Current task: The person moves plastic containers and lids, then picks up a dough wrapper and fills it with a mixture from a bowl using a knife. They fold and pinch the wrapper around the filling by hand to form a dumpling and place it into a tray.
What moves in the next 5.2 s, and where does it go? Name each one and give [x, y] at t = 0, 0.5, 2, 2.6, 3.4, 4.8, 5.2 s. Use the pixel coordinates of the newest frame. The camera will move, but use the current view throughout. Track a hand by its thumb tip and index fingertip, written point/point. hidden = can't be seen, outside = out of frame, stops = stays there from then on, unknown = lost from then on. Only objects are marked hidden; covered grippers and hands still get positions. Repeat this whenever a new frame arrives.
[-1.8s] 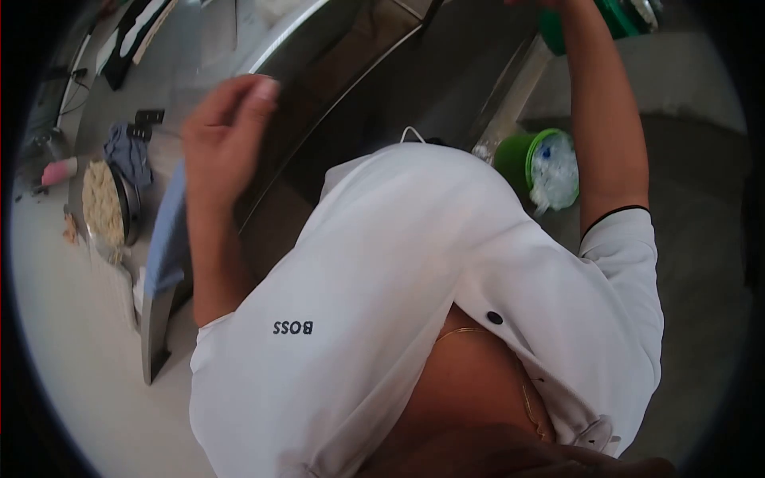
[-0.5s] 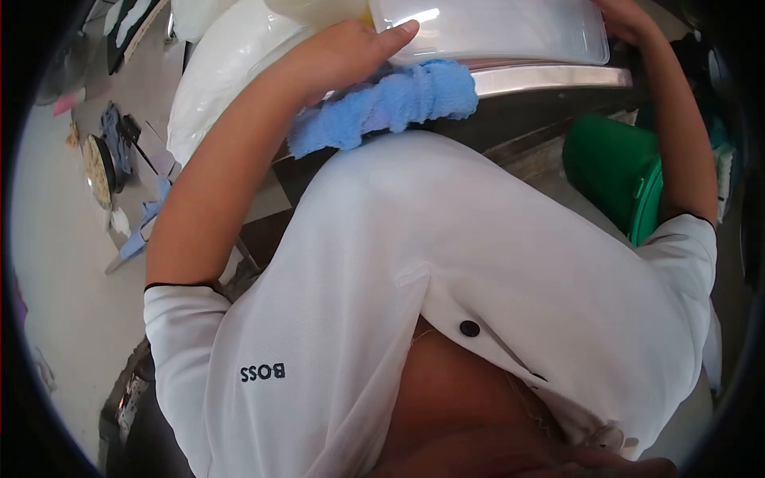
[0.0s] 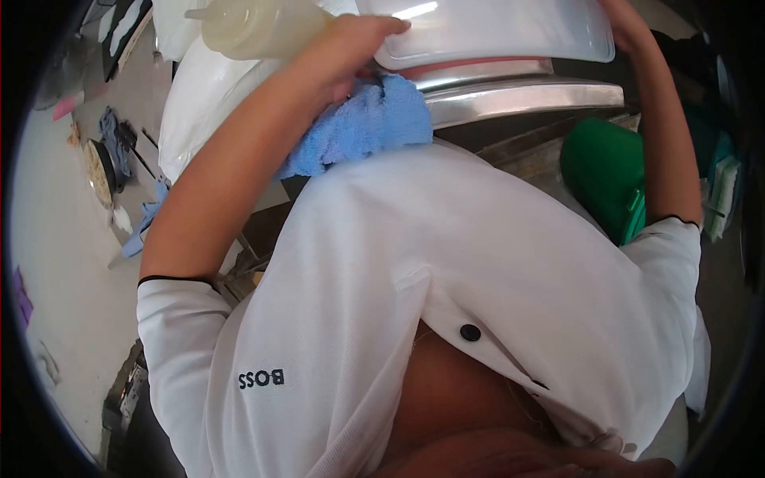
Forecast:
stack of clear plastic containers: [493, 18] [498, 16] outside [125, 296] [109, 280] [121, 259] [123, 257]
stack of lids with colored rims: [472, 63] [469, 60] [127, 43] [159, 302] [129, 284] [102, 230] [106, 226]
clear plastic lid: hidden hidden hidden hidden hidden [95, 250] [76, 204]
left hand: [410, 20]/[401, 31] [416, 8]/[410, 20] [129, 301]/[122, 238] [144, 334]/[142, 319] [119, 304]/[119, 291] [134, 296]/[133, 284] [136, 295]/[135, 283]

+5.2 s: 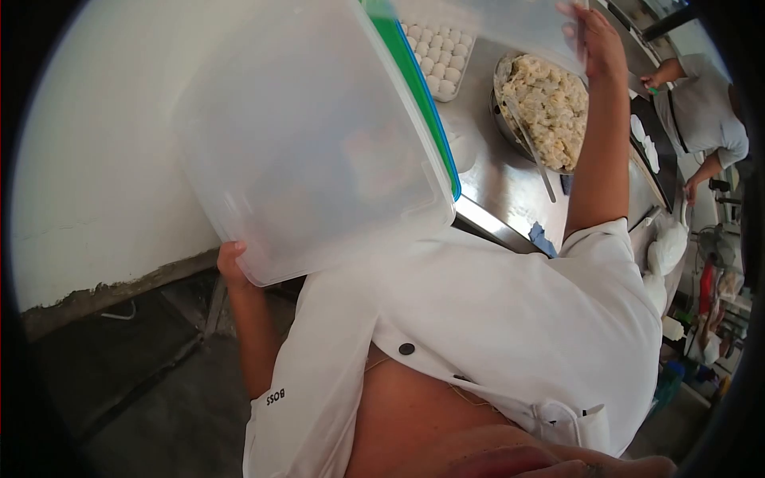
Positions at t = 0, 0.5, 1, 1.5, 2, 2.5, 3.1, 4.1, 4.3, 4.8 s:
stack of clear plastic containers: [311, 149] [301, 155] [301, 157] [299, 161] [285, 176] stops
stack of lids with colored rims: [418, 96] [399, 97] [397, 100] [395, 106] [387, 118] [388, 115] [387, 115] [384, 114] [384, 115] [375, 122]
clear plastic lid: [502, 22] [415, 30] [417, 37] [419, 40] [408, 50] [409, 51] [408, 55] [409, 54] [408, 57] [407, 60]
left hand: [233, 239]/[250, 211] [238, 262]/[248, 228] [237, 265]/[250, 231] [236, 267]/[251, 235] [232, 271]/[244, 242] [239, 275]/[248, 243] stops
right hand: [576, 6]/[568, 4] [453, 27]/[449, 25] [449, 48]/[456, 58] [440, 34]/[456, 30] outside outside [424, 0]/[429, 2] [431, 0]/outside outside [367, 3]/outside

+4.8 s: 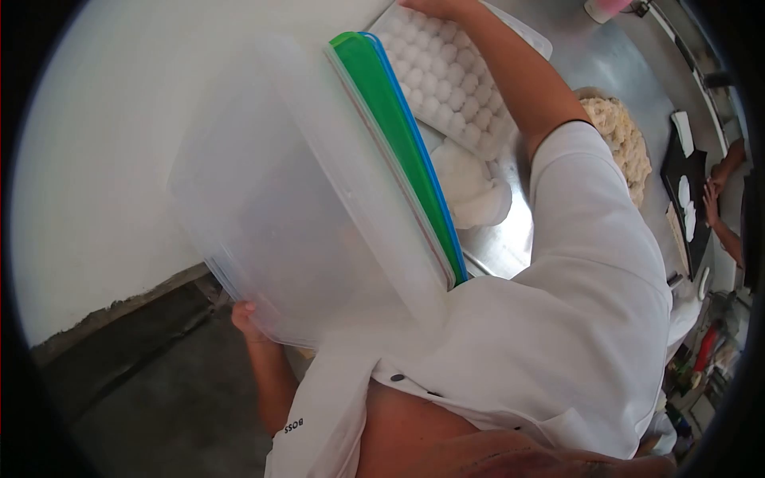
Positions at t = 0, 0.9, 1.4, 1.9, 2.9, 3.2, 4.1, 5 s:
stack of clear plastic containers: [301, 206] [306, 201] [315, 190] [316, 201] [394, 277] [436, 281] [668, 113] [550, 121]
stack of lids with colored rims: [404, 149] [405, 144] [429, 131] [408, 111] [342, 154] [326, 166] [616, 154] hidden
clear plastic lid: [452, 74] [467, 62] [471, 68] [471, 68] [471, 68] [471, 68] [471, 68] hidden
left hand: [245, 301]/[260, 274] [245, 295]/[264, 264] [241, 289]/[261, 255] [225, 275]/[253, 241] [258, 268]/[294, 226] [264, 310]/[319, 227] outside [359, 54]/[399, 51]
right hand: [409, 1]/outside [387, 75]/[393, 37] [437, 119]/[415, 102] [417, 164]/[405, 172] [586, 360]/[575, 281] [620, 362]/[605, 300] unknown

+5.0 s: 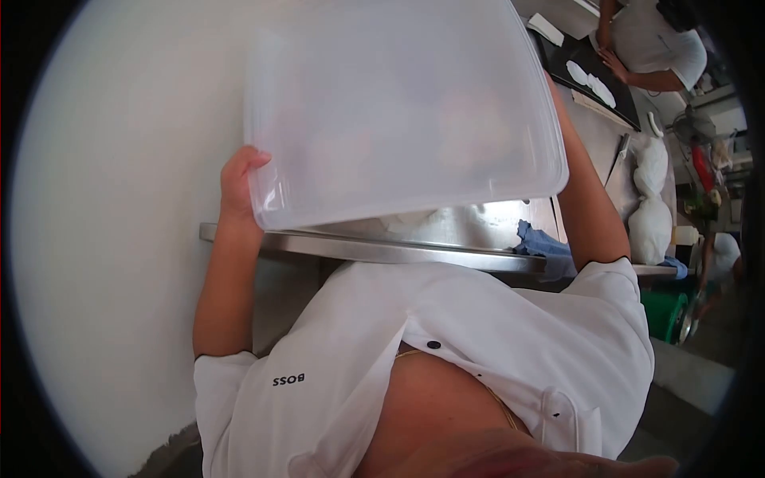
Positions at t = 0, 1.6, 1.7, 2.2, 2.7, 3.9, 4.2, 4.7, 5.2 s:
stack of clear plastic containers: [400, 110] [312, 269] [266, 296] [339, 343] [409, 376] [372, 354] [370, 347] [377, 344] [373, 330]
stack of lids with colored rims: hidden [512, 144] [414, 206] [414, 296] [411, 384] [364, 359] [363, 352] [366, 347] [365, 332]
left hand: [257, 150]/[281, 133] [238, 322]/[243, 290] [234, 308]/[241, 283] unknown
right hand: [506, 53]/[492, 58] [643, 164]/[627, 141] [573, 174]/[564, 148] unknown

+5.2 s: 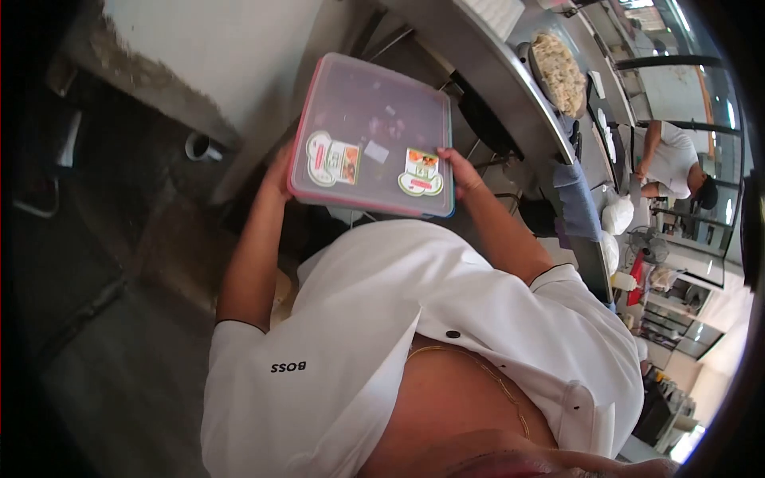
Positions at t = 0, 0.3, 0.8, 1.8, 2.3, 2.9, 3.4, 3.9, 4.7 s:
stack of clear plastic containers: [374, 149] [380, 151] [400, 142] [234, 178] [296, 124] [414, 24] outside outside outside
stack of lids with colored rims: [377, 136] [382, 137] [402, 131] [360, 90] outside outside outside stops
left hand: [300, 131]/[318, 133] [309, 124]/[324, 129] [338, 114]/[348, 124] [213, 197]/[228, 182] [217, 206]/[234, 185] [303, 51]/[321, 45] [347, 28]/[323, 8] [363, 53]/[333, 10] [373, 60]/[334, 8]
right hand: [439, 146]/[424, 149] [439, 151]/[425, 152] [449, 144]/[441, 148] [440, 85]/[426, 77] [568, 23]/[555, 17] outside [445, 72]/[456, 63] [442, 66]/[456, 59] [433, 70]/[462, 62]

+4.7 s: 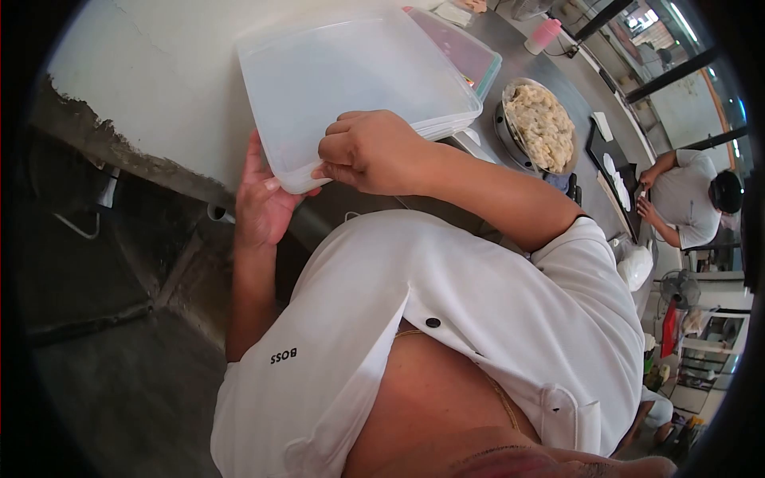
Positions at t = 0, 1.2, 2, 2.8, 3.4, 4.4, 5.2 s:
stack of clear plastic containers: [353, 91] [330, 136] [335, 133] [337, 115] [345, 110] [373, 123] [478, 18]
stack of lids with colored rims: [460, 54] [460, 54] [442, 83] [482, 69] [567, 117] [382, 81] outside
single clear plastic container: [353, 84] [465, 47] stops
left hand: [275, 175]/[268, 123] [254, 213]/[260, 185] [250, 207]/[261, 180] [247, 196]/[258, 167] [252, 174]/[264, 147] [270, 122]/[300, 123] outside
right hand: [325, 172]/[349, 160] [413, 58]/[418, 54] [466, 90]/[466, 98] [516, 72]/[511, 74] [625, 159]/[619, 155] [477, 136]/[470, 114] [541, 48]/[529, 44]

